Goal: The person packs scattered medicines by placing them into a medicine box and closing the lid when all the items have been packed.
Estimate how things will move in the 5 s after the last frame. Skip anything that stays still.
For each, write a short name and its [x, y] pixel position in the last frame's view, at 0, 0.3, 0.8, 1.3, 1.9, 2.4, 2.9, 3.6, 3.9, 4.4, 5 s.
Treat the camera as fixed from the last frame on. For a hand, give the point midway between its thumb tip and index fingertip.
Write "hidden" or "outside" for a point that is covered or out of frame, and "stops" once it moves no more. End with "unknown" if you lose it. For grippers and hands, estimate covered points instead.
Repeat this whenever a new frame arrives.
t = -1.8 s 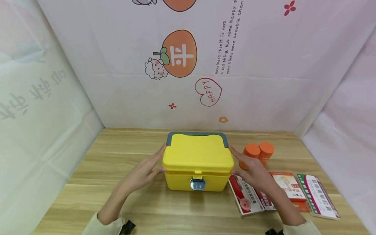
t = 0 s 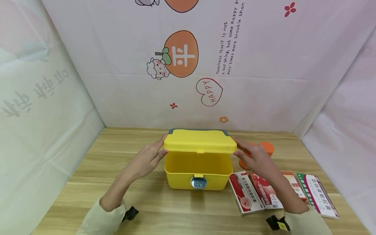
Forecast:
yellow medicine box with hinged lid: [199, 159] [199, 158] [200, 159] [200, 159] [199, 158] [199, 157] [199, 155] [200, 154] stops
left hand: [172, 141] [172, 140] [172, 138] [173, 139] [174, 136] [172, 132] [173, 126] [175, 119] [177, 116] [173, 116] [175, 112]
right hand: [236, 145] [236, 144] [237, 142] [237, 139] [237, 135] [238, 131] [237, 125] [235, 120] [234, 118] [233, 114] [233, 113]

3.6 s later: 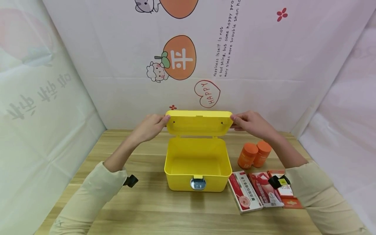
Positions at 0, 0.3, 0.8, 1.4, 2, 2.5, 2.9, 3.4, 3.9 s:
left hand: [175, 120] [176, 117] [172, 117] [174, 113] [174, 112] [175, 109] [173, 111] [175, 113] [176, 115]
right hand: [232, 120] [231, 118] [230, 114] [230, 113] [229, 111] [229, 108] [229, 109] [228, 113] [226, 115]

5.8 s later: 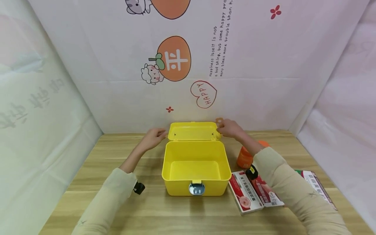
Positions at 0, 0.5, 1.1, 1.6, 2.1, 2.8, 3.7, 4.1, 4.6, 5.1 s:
orange pill bottle: [244, 158] [244, 158] [244, 158] [244, 158] [245, 156] [242, 155] stops
left hand: [171, 133] [172, 139] [174, 156] [174, 162] stops
right hand: [225, 131] [226, 130] [236, 138] [245, 148] [249, 151] [247, 149] [248, 147] [247, 144] stops

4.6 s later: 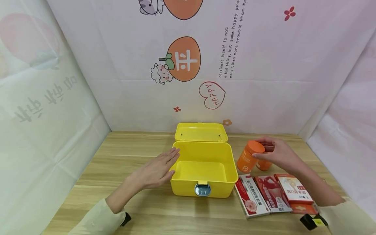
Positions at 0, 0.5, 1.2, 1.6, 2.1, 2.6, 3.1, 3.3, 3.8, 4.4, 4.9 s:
orange pill bottle: [250, 157] [251, 155] [251, 154] [246, 153] [239, 153] [232, 154] [222, 158] [219, 160] [209, 163] [201, 165] [194, 166]
right hand: [256, 148] [258, 147] [258, 146] [253, 145] [245, 145] [237, 146] [227, 152] [224, 154] [214, 157] [205, 161] [197, 162]

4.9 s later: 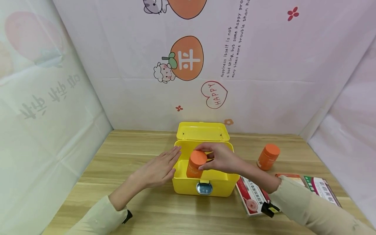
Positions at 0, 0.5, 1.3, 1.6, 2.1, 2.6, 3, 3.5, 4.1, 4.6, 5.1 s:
orange pill bottle: [196, 164] [190, 165] [187, 166] [185, 167] [182, 169] stops
right hand: [199, 161] [193, 163] [189, 166] [187, 166] [185, 170] [184, 171] [187, 169] [193, 163] [211, 159] [224, 159] [238, 158]

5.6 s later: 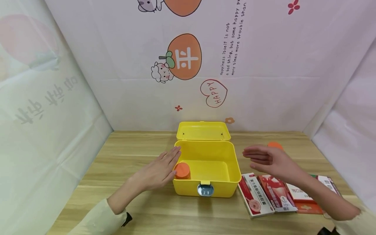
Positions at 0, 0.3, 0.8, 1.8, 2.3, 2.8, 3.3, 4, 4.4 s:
orange pill bottle: [275, 146] [275, 146] [275, 146] [275, 146] [268, 157] [270, 156] [271, 156] [266, 156] [262, 157]
right hand: [250, 158] [257, 156] [266, 152] [277, 147] [277, 147] [275, 149] [278, 148] stops

